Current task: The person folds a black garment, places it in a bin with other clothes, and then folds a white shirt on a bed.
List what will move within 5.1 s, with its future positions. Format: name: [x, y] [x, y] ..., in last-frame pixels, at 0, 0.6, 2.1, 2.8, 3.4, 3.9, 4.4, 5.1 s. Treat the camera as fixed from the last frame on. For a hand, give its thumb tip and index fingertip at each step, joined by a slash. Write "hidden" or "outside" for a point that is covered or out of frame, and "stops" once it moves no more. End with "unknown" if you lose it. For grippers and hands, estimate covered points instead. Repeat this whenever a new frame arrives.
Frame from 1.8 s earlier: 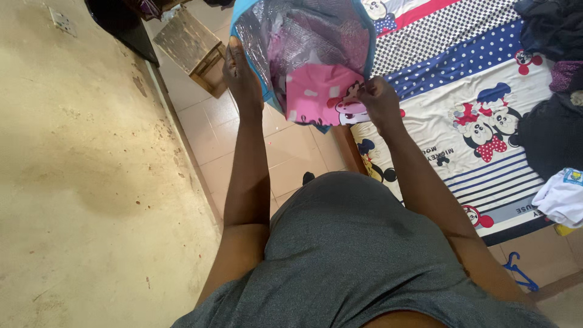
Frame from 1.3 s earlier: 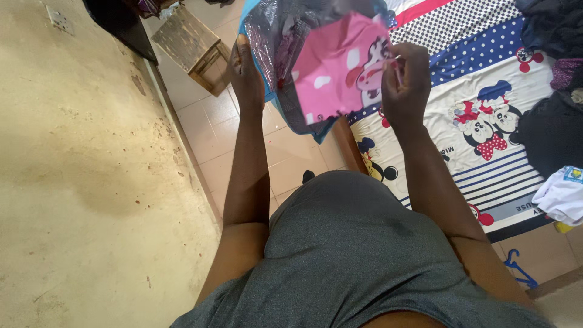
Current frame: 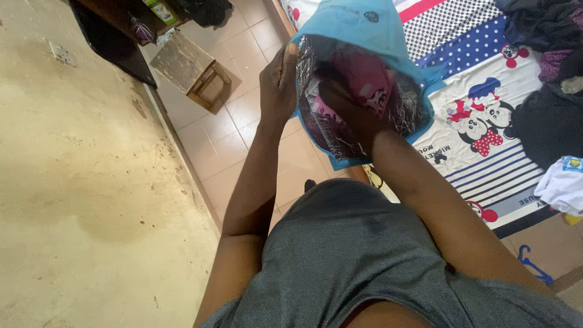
blue insulated bag: [360, 77] [345, 80] [333, 89] [313, 90] [319, 67] [286, 82] [272, 89] outside
pink cartoon-print pouch: [364, 84] [325, 96] [312, 107] [311, 101] [303, 92] hidden hidden hidden
left hand: [293, 49]/[300, 41] [288, 41]/[298, 43] [274, 58]/[284, 52] [247, 54]/[263, 59] [292, 70]/[291, 65] [272, 77]/[272, 81] [264, 76]/[269, 71] outside
right hand: [315, 83]/[311, 74] [354, 72]/[345, 75] [339, 85]/[335, 79] [355, 84]/[359, 65] [334, 66]/[336, 73] [299, 91]/[310, 53] [283, 109]/[282, 35] outside

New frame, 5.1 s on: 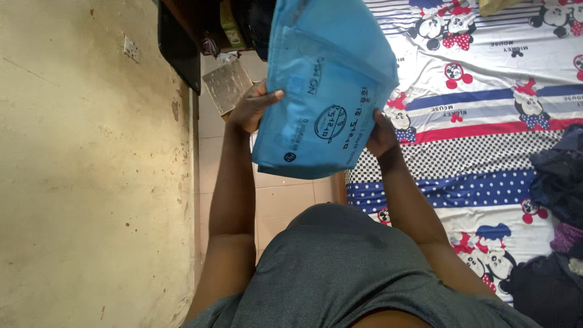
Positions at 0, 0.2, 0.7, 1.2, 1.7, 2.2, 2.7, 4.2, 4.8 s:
blue insulated bag: [326, 91] [324, 84] [329, 69] [288, 62] [262, 39] [251, 60] [261, 13] [181, 9] [193, 22]
left hand: [281, 91]/[290, 78] [280, 81]/[274, 60] [265, 82]/[265, 75] [250, 52]/[252, 48] [253, 40]/[257, 39] [252, 49]/[263, 47] [249, 18]/[257, 15] [165, 1]/[169, 3] [177, 13]/[185, 18]
right hand: [376, 114]/[359, 106] [375, 97]/[368, 87] [385, 89]/[378, 73] [352, 76]/[367, 33] [284, 77]/[292, 28] [265, 83]/[265, 65] [276, 27]/outside outside [199, 15]/[199, 21]

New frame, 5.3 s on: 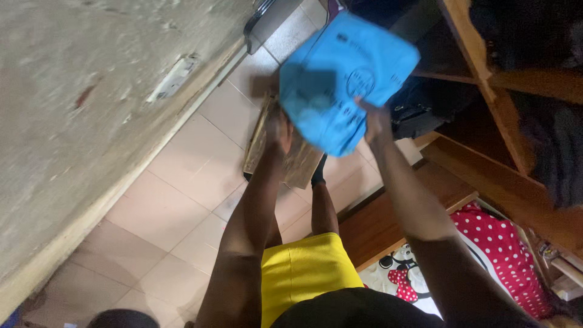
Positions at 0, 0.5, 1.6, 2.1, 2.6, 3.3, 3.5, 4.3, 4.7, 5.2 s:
blue insulated bag: [344, 82] [369, 40] [377, 22] [400, 6] [400, 6] [400, 6] [400, 6] [400, 6] hidden hidden
left hand: [281, 104]/[288, 98] [351, 53]/[339, 34] [360, 73]/[364, 61] [356, 64]/[361, 47] [363, 169]/[388, 136] outside outside outside outside outside
right hand: [356, 100]/[362, 83] [391, 29]/[394, 26] [386, 9]/[386, 10] [392, 65]/[379, 56] [474, 180]/[434, 153] outside outside outside outside outside

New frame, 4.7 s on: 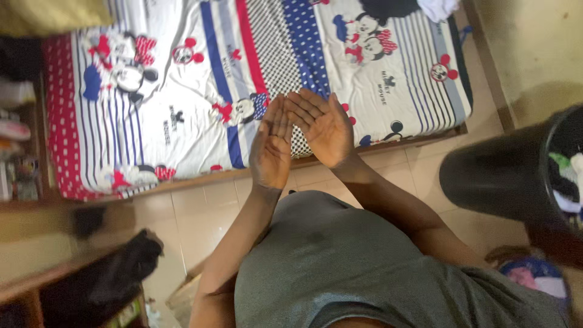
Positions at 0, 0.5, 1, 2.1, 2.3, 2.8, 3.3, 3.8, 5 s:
white shirt with blue badge: [439, 8] [439, 8] [439, 8] [439, 8] [439, 8] [439, 8] [439, 8] [439, 8] outside
left hand: [262, 124]/[275, 100] [317, 115]/[340, 102] [383, 127]/[408, 121] [553, 109]/[561, 106] [575, 80]/outside [577, 16]/[582, 22] outside outside [449, 5]/[444, 9]
right hand: [336, 94]/[300, 91] [393, 126]/[367, 108] [450, 156]/[429, 132] outside outside outside outside outside [466, 5]/[460, 6]

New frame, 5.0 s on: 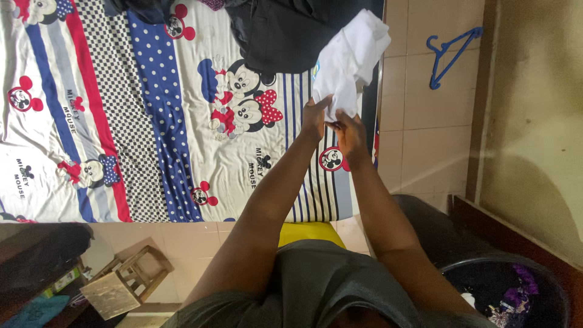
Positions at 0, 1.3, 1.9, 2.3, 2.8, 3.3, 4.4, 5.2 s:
white shirt with blue badge: [350, 62] [145, 130] [105, 143] [207, 147] [217, 143] [197, 148] [279, 190] [459, 94]
left hand: [329, 96]/[330, 92] [52, 197]/[51, 187] [53, 226]/[52, 222] [235, 195]/[232, 192] [253, 187]/[257, 187] [238, 185]/[237, 177] [275, 282]/[272, 255] [577, 182]/[540, 163]
right hand: [341, 111]/[341, 104] [67, 142]/[61, 120] [48, 172]/[37, 150] [239, 154]/[238, 139] [266, 157]/[266, 150] [251, 180]/[248, 172] [325, 286]/[310, 256] outside

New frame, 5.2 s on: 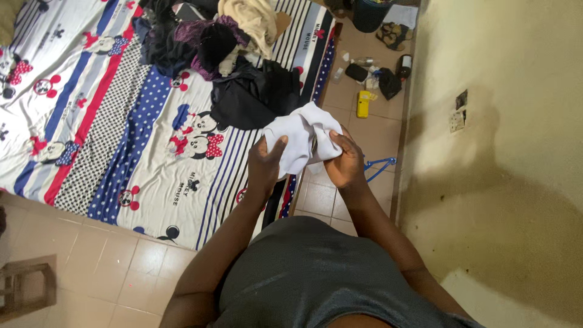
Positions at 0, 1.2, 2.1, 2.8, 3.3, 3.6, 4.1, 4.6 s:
white shirt with blue badge: [302, 137] [345, 90] outside outside outside outside outside outside
left hand: [286, 139]/[288, 141] [337, 89]/[339, 90] outside outside outside outside outside outside
right hand: [335, 133]/[326, 117] [383, 84]/[374, 76] outside outside outside outside outside outside

